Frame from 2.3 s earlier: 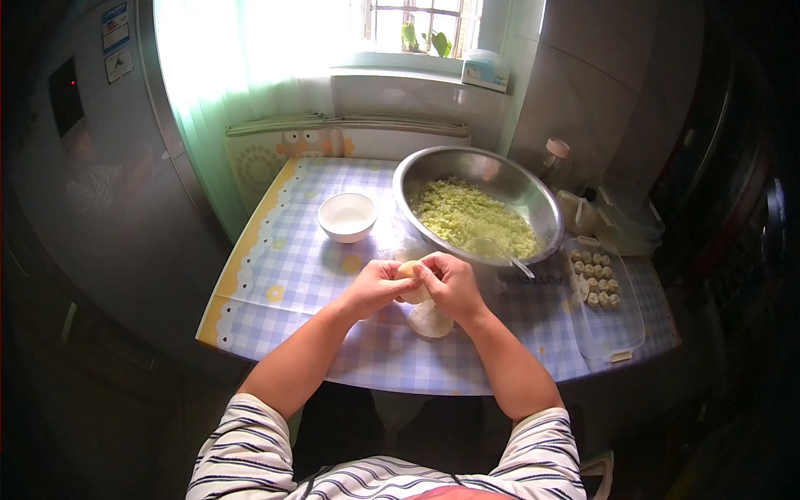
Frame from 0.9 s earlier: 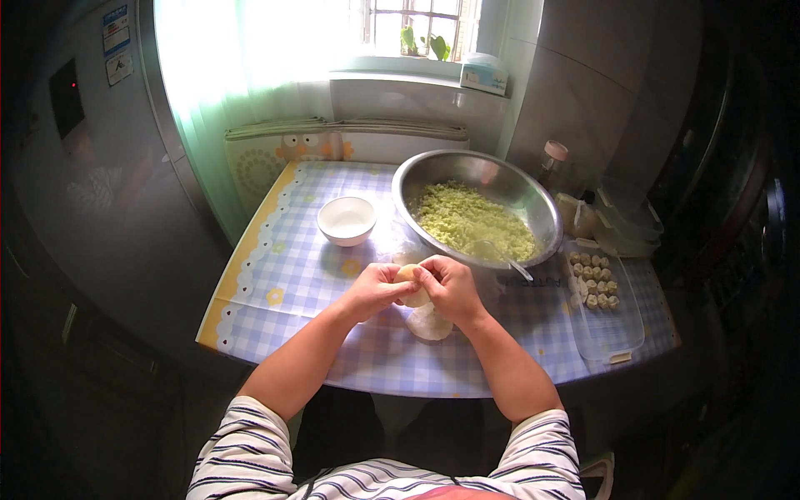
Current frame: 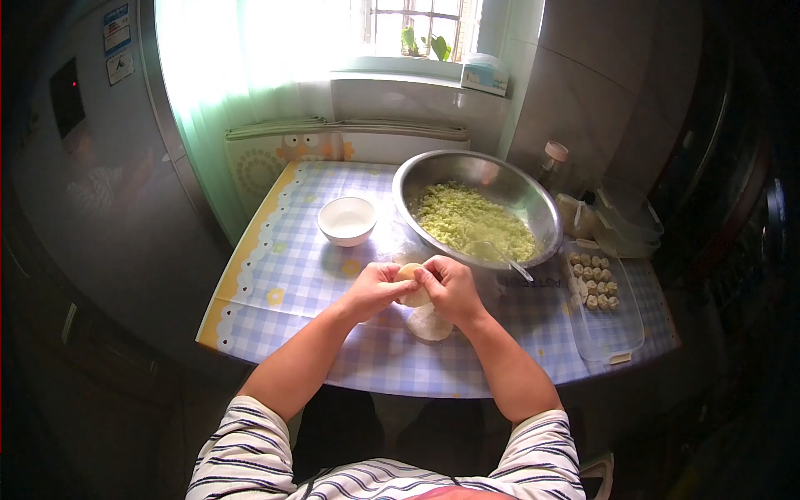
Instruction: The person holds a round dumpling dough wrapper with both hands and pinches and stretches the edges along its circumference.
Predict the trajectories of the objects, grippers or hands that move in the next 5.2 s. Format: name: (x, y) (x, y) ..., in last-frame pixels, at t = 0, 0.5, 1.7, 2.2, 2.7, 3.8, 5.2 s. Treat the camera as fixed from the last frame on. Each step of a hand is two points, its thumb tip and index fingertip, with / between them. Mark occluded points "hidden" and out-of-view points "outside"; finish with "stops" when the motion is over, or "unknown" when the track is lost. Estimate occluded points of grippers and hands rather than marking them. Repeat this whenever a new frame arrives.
round dumpling dough wrapper: (412, 284) (412, 284) (415, 281) (414, 280) (414, 281) (413, 270) (414, 267)
right hand: (419, 273)/(422, 274) (420, 271)/(420, 273) (426, 260)/(421, 267) (423, 264)/(421, 270) (420, 266)/(419, 272) (425, 265)/(426, 267) (431, 259)/(430, 266)

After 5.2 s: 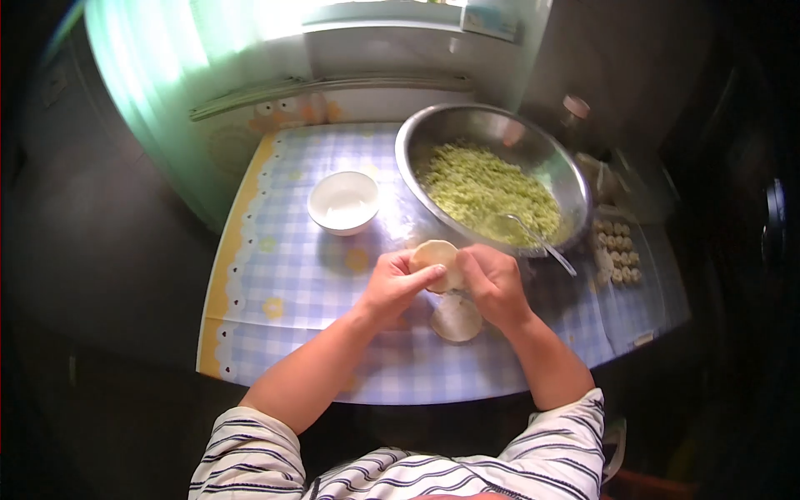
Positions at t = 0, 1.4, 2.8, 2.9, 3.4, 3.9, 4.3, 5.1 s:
round dumpling dough wrapper: (438, 265) (439, 270) (443, 279) stops
left hand: (442, 271)/(449, 261) (447, 276)/(451, 265) (447, 282)/(454, 273) (448, 281)/(455, 272) (449, 283)/(455, 278) (444, 282)/(449, 276) (443, 281)/(449, 270) (447, 286)/(455, 278)
right hand: (460, 257)/(456, 262) (458, 254)/(442, 261) (450, 266)/(450, 271) stops

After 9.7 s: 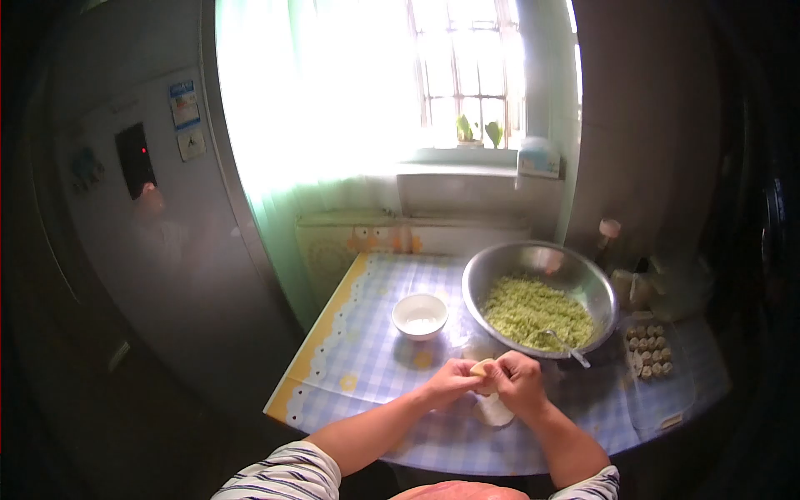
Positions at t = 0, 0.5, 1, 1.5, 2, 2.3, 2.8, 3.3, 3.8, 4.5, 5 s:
right hand: (488, 367)/(497, 373) (489, 369)/(496, 373) (492, 366)/(496, 367) (493, 364)/(496, 365) (493, 364)/(497, 366) (494, 364)/(497, 365) (492, 362)/(496, 366) (493, 361)/(493, 364) (494, 359)/(494, 363) (496, 357)/(495, 364) (502, 352)/(496, 359)

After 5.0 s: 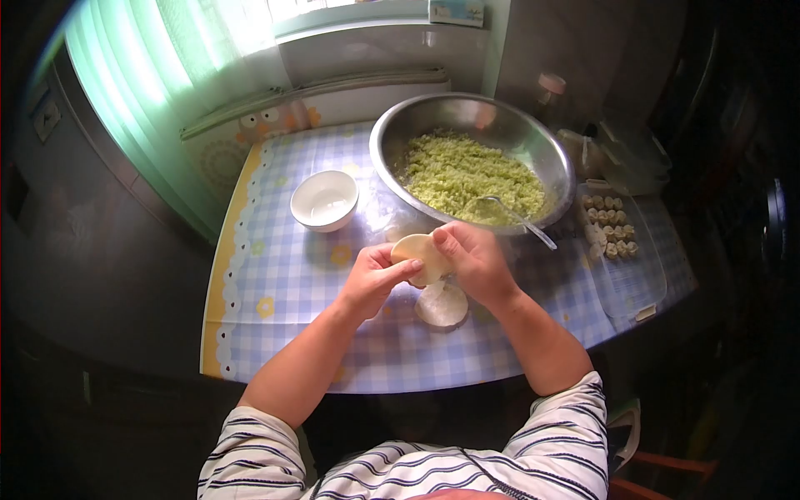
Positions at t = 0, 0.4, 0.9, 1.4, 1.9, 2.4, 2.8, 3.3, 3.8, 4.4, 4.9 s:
left hand: (418, 263)/(425, 257) (418, 263)/(428, 255) (419, 265)/(427, 258) (420, 267)/(430, 259) (419, 269)/(429, 259) (422, 270)/(430, 260) (420, 266)/(429, 257) (423, 279)/(433, 270) stops
right hand: (435, 239)/(429, 247) (425, 251)/(430, 255) (424, 255)/(432, 257) (423, 254)/(431, 255) (424, 254)/(426, 255) (425, 251)/(428, 254) (426, 249)/(430, 253) (424, 255)/(429, 256) stops

